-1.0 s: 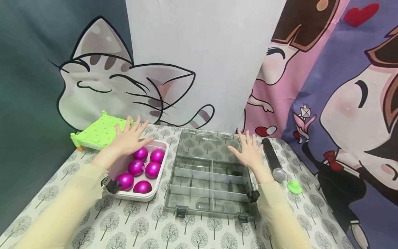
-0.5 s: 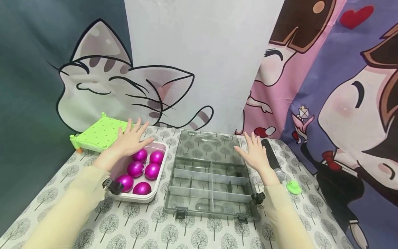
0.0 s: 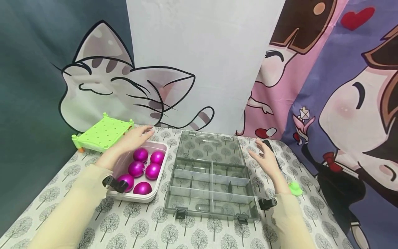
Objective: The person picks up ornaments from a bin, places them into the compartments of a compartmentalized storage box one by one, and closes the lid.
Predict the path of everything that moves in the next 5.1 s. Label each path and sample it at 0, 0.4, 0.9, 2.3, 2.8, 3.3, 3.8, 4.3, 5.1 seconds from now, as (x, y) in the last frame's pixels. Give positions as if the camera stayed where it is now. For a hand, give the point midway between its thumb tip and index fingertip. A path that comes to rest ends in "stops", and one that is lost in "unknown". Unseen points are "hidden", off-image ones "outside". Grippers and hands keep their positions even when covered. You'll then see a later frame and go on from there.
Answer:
magenta ball ornament: (157, 158) (157, 158) (157, 158) (159, 157) (158, 158) (158, 158) (156, 155) (153, 144) (201, 137)
left hand: (152, 128) (155, 139) (157, 150) (159, 157) (160, 160) (160, 163) (158, 159) (154, 145) (205, 138)
right hand: (253, 146) (255, 156) (254, 167) (249, 173) stops

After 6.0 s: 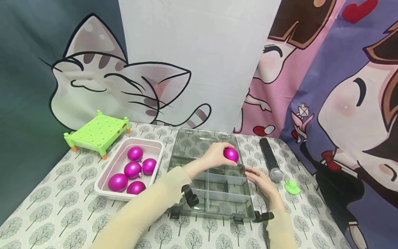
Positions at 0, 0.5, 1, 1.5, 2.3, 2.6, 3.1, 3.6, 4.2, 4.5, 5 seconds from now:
magenta ball ornament: (231, 155) (230, 163) (230, 166) (229, 167) (230, 172) stops
left hand: (235, 156) (235, 166) (234, 169) (233, 170) (225, 168) (203, 154) (161, 140) (141, 145) (139, 152) (139, 154) (137, 156)

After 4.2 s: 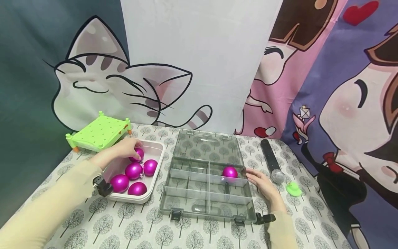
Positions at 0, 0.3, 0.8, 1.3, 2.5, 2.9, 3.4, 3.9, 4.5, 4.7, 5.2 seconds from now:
magenta ball ornament: (137, 154) (136, 154) (137, 155) (137, 156) (144, 140) (158, 139) (179, 147) (189, 157) (192, 162) stops
left hand: (140, 153) (140, 155) (138, 157) (140, 159) (147, 139) (162, 138) (183, 148) (194, 160) (196, 164) stops

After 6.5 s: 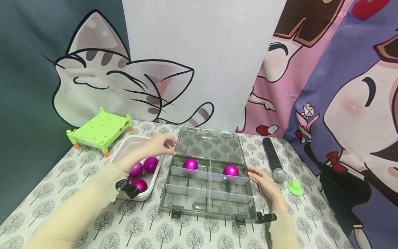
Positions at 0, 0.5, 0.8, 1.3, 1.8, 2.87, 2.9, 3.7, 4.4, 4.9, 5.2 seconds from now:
magenta ball ornament: (151, 165) (151, 165) (151, 165) (151, 164) (151, 164) (150, 154) (151, 153) (174, 145) (223, 162) (239, 170) (242, 175)
left hand: (175, 149) (158, 149) (156, 154) (155, 161) (154, 164) (152, 155) (152, 154) (176, 146) (227, 164) (244, 171) (246, 178)

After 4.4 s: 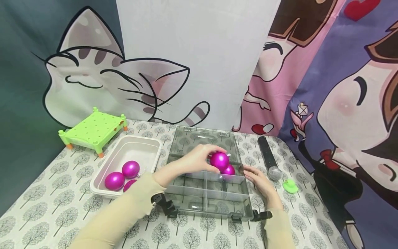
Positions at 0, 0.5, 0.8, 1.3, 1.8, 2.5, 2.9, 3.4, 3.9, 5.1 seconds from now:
magenta ball ornament: (219, 161) (235, 169) (238, 174) (239, 183) (239, 184) (237, 186) stops
left hand: (223, 163) (240, 170) (242, 177) (242, 187) (242, 187) (242, 187) (236, 184) (199, 167) (160, 158) (136, 170)

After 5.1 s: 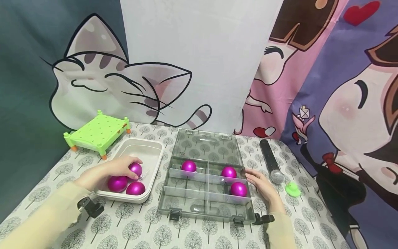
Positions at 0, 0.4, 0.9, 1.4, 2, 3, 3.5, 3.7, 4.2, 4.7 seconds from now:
magenta ball ornament: (134, 171) (134, 171) (133, 168) (133, 156) (156, 148) (209, 167) (218, 178) (217, 179) (218, 182) (219, 183)
left hand: (139, 172) (137, 173) (137, 170) (138, 156) (159, 148) (214, 169) (223, 180) (223, 182) (223, 185) (223, 186)

